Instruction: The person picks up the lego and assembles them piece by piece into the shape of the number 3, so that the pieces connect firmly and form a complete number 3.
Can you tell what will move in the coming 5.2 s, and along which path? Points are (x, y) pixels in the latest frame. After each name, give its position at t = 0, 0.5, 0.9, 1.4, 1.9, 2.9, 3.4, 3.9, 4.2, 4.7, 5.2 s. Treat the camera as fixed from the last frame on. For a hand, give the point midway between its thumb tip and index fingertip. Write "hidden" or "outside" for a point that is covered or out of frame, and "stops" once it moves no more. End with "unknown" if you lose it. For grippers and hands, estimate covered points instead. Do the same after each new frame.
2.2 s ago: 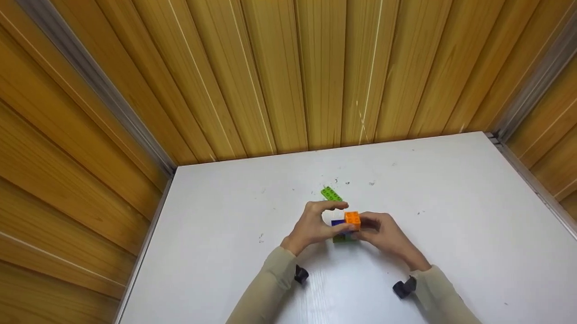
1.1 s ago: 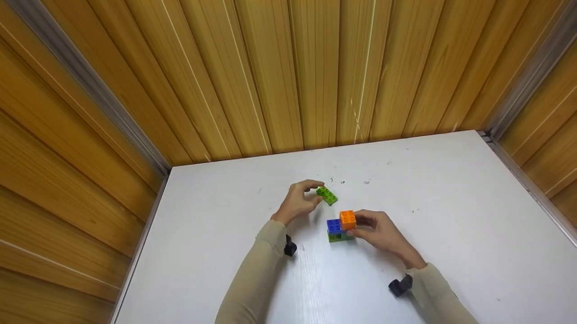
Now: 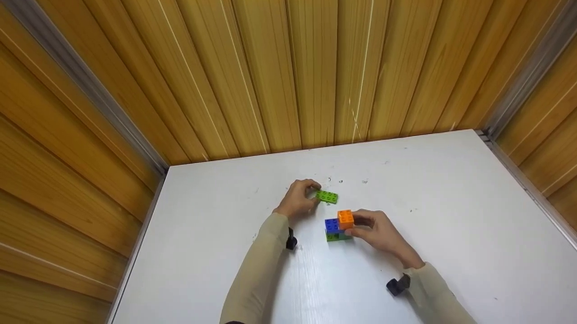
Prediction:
lime green flat lego brick: (327, 196) (324, 196) (325, 196) (320, 192) (318, 192) (320, 190) (324, 194) (332, 201) (335, 204) (339, 212) (339, 214)
left hand: (325, 197) (331, 197) (336, 199) (331, 197) (329, 195) (333, 194) (337, 198) (345, 206) (348, 210) (352, 216) (351, 218)

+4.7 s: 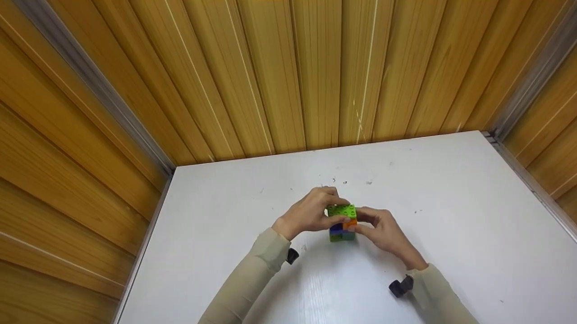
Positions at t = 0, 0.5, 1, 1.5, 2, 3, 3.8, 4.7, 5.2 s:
left hand: (355, 216) (354, 218) (356, 219) (356, 220) (356, 220) (356, 221) (357, 221) (340, 220) (341, 228)

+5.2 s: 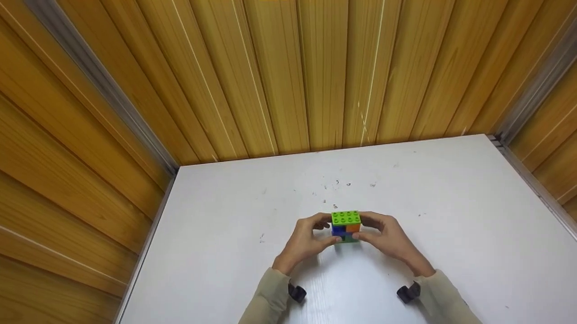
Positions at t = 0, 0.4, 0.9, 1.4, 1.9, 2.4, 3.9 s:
lime green flat lego brick: (345, 218) (346, 218) (346, 214) (343, 199) (341, 188) (339, 181) (333, 185)
orange, blue and green lego stack: (345, 233) (346, 233) (346, 232) (343, 221) (342, 211) (341, 203) (336, 201)
left hand: (344, 231) (343, 231) (341, 228) (338, 220) (337, 212) (336, 206) (332, 205)
right hand: (357, 228) (360, 228) (359, 228) (356, 217) (355, 208) (355, 201) (350, 199)

